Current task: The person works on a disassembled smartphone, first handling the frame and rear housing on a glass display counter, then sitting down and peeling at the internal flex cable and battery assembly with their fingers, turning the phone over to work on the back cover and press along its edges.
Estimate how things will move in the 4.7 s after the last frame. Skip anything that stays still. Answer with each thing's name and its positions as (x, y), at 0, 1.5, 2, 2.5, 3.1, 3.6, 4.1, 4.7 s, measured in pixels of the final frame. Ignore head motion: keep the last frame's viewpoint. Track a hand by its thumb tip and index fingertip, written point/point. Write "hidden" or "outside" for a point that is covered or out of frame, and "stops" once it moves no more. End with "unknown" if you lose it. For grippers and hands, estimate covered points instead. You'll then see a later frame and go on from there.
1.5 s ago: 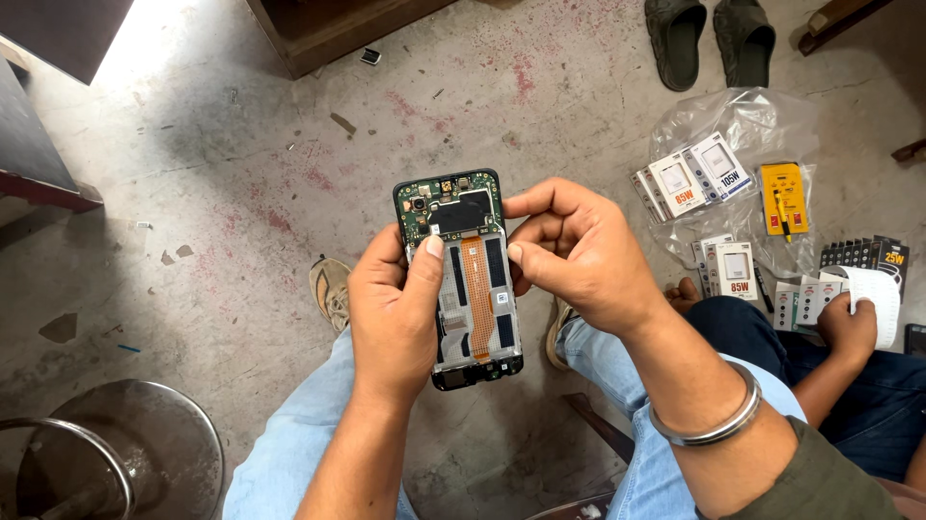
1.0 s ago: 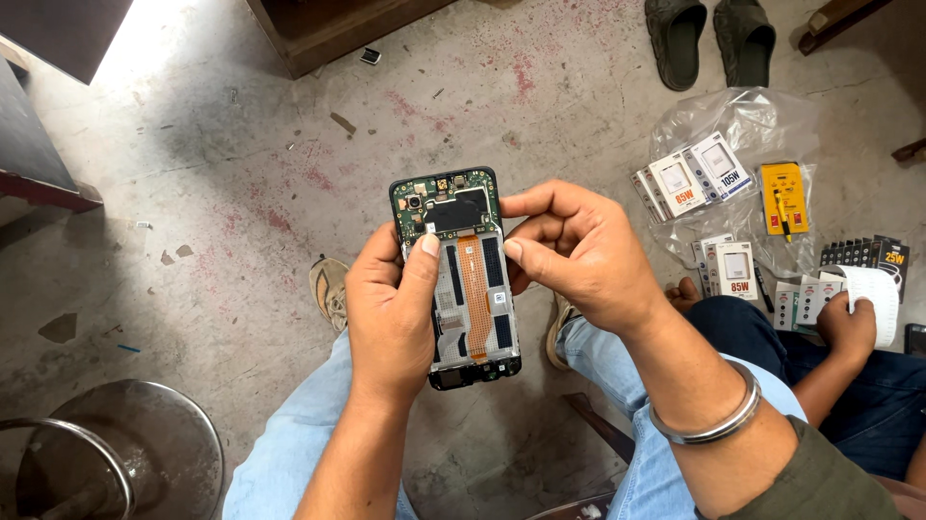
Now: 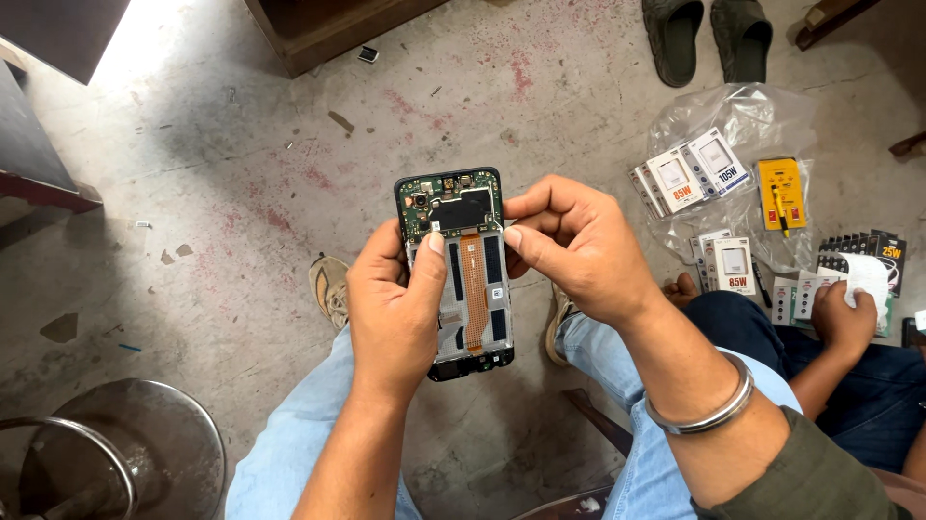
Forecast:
disassembled smartphone frame: (456, 274) (415, 272) (418, 271) (415, 273) (413, 268) (412, 266) (401, 267) (402, 267)
left hand: (435, 237)/(448, 220) (396, 240)/(403, 227) (397, 237)/(404, 222) (394, 238)/(404, 226) (394, 237)/(401, 222) (392, 237)/(401, 227) (369, 242)/(382, 223) (374, 240)/(385, 217)
right hand: (515, 235)/(505, 219) (474, 234)/(465, 219) (474, 232)/(466, 217) (473, 233)/(465, 218) (469, 231)/(463, 218) (468, 231)/(460, 215) (453, 236)/(447, 219) (452, 237)/(446, 221)

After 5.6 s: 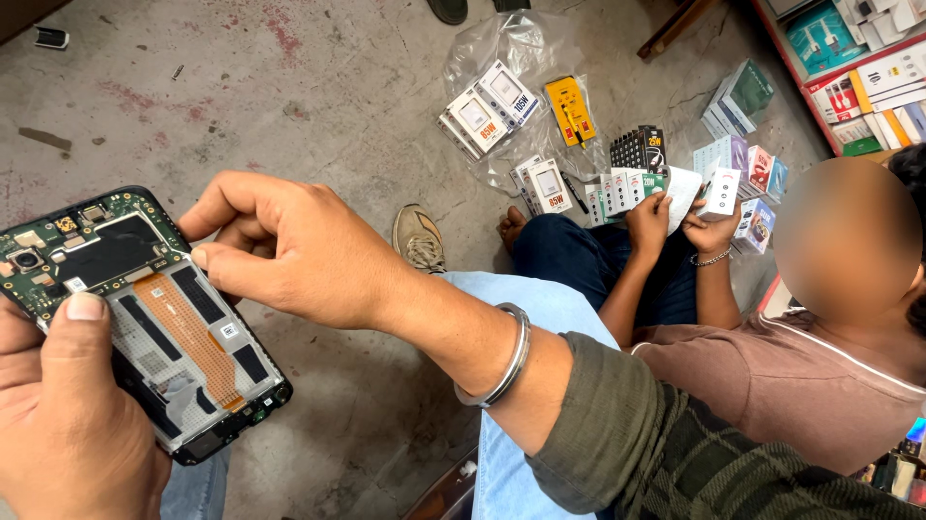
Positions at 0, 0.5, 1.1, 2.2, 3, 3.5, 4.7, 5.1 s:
disassembled smartphone frame: (145, 322) (141, 325) (140, 325) (160, 330) (175, 329) (209, 322) (215, 305) (199, 303)
left hand: (84, 305)/(91, 272) (84, 310)/(87, 274) (76, 307)/(86, 274) (98, 302)/(124, 276) (104, 305)/(144, 267) (150, 296)/(167, 255) (140, 283)/(162, 238) (105, 287)/(136, 248)
right hand: (202, 260)/(189, 239) (197, 260)/(184, 239) (198, 262)/(181, 237) (163, 256)/(142, 200) (179, 257)/(171, 216) (213, 245)/(195, 198) (271, 160)/(269, 160) (265, 158)/(272, 186)

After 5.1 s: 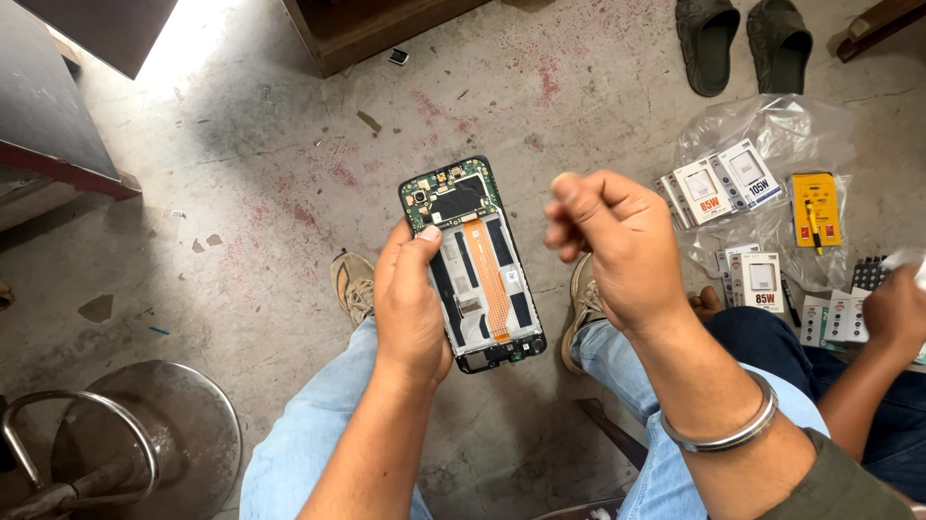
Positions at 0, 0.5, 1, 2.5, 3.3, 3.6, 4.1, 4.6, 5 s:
disassembled smartphone frame: (472, 264) (463, 243) (462, 212) (464, 213) (464, 214) (466, 210) (466, 210) (464, 211) (459, 210)
left hand: (429, 231)/(453, 212) (444, 226)/(439, 191) (461, 248)/(418, 164) unknown
right hand: (563, 179)/(552, 199) (524, 240)/(513, 206) (527, 227)/(518, 199) (527, 226)/(514, 200) (529, 225)/(515, 202) (529, 225)/(516, 202) (530, 224)/(519, 199) (529, 223)/(518, 200) (541, 216)/(528, 188)

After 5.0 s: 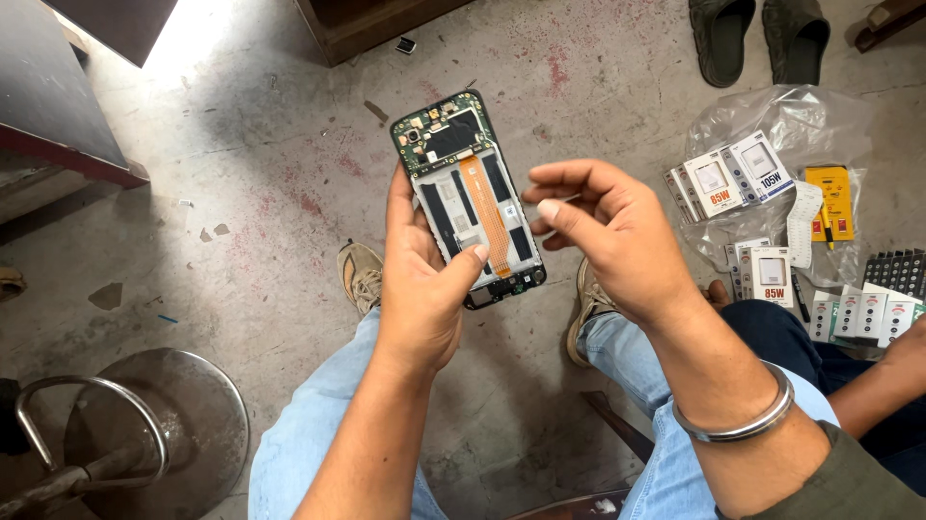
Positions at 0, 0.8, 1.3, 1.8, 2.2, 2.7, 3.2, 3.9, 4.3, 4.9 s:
disassembled smartphone frame: (467, 199) (419, 167) (408, 165) (403, 160) (399, 157) (405, 161) (405, 160) (432, 170) (444, 140) (439, 134)
left hand: (481, 245)/(423, 145) (490, 239)/(358, 144) (492, 234)/(343, 156) (491, 237)/(327, 166) (492, 238)/(321, 170) (495, 243)/(329, 169) (483, 243)/(330, 165) (467, 271)/(371, 149) (464, 274)/(432, 141) (470, 261)/(422, 144)
right hand: (551, 206)/(538, 178) (533, 226)/(510, 202) (525, 228)/(499, 211) (519, 228)/(493, 214) (517, 227)/(494, 213) (522, 229)/(496, 219) (522, 226)/(493, 215) (536, 214)/(510, 225) (545, 203)/(511, 205) (545, 205)/(512, 203)

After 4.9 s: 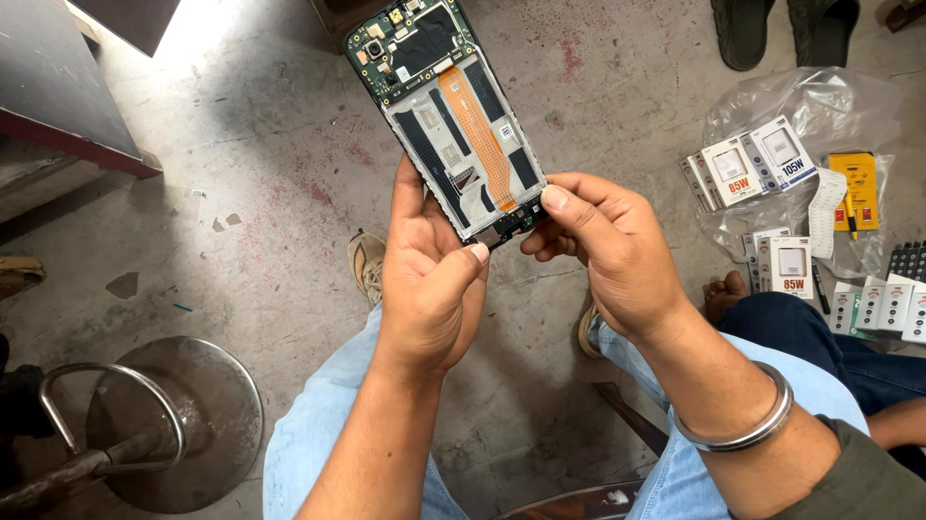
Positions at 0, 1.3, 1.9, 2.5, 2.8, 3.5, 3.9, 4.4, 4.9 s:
disassembled smartphone frame: (450, 120) (456, 124) (445, 168) (526, 216) (537, 223) (568, 311) (507, 296) (461, 257) (466, 257)
left hand: (482, 251)/(432, 131) (487, 251)/(442, 143) (447, 200)/(422, 152) (512, 234)/(507, 189) (518, 238)/(523, 195) (503, 254)/(503, 186) (441, 215)/(440, 169) (405, 196)/(408, 168) (410, 199)/(416, 173)
right hand: (559, 194)/(524, 192) (545, 203)/(522, 200) (570, 184)/(539, 185) (590, 164)/(581, 122) (583, 171)/(578, 130) (545, 231)/(492, 207) (546, 215)/(515, 228) (510, 361)/(523, 286) (511, 346)/(517, 278)

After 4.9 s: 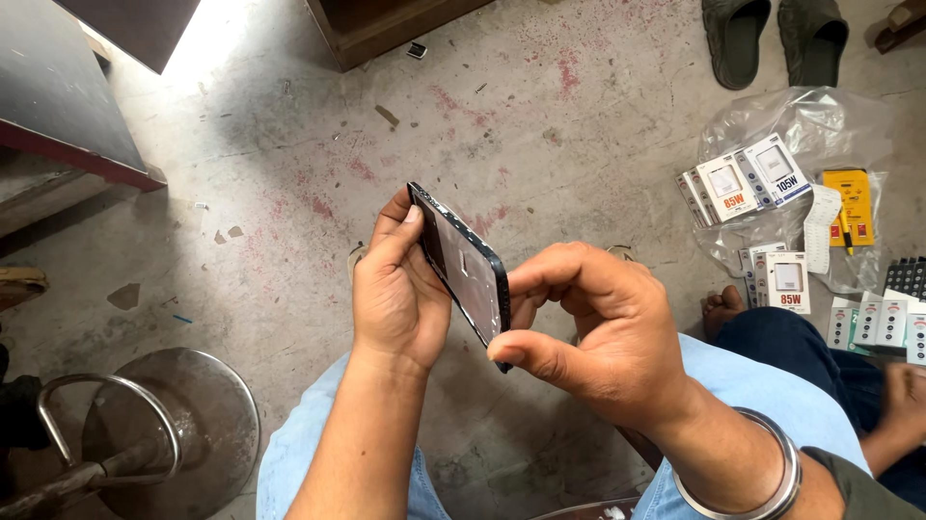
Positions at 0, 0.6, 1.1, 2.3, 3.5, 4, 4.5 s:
disassembled smartphone frame: (460, 270) (477, 224) (453, 220) (469, 240) (473, 236) (470, 222) (466, 223)
left hand: (406, 213)/(413, 188) (360, 198)/(388, 176) (307, 244)/(326, 149) (378, 205)/(444, 162) (383, 207)/(449, 169) (366, 201)/(428, 168) (364, 202)/(429, 170)
right hand: (501, 357)/(508, 291) (572, 237)/(581, 161) (585, 210)/(552, 191) (565, 284)/(567, 248) (561, 277)/(591, 245) (555, 260)/(575, 229) (553, 262)/(574, 234)

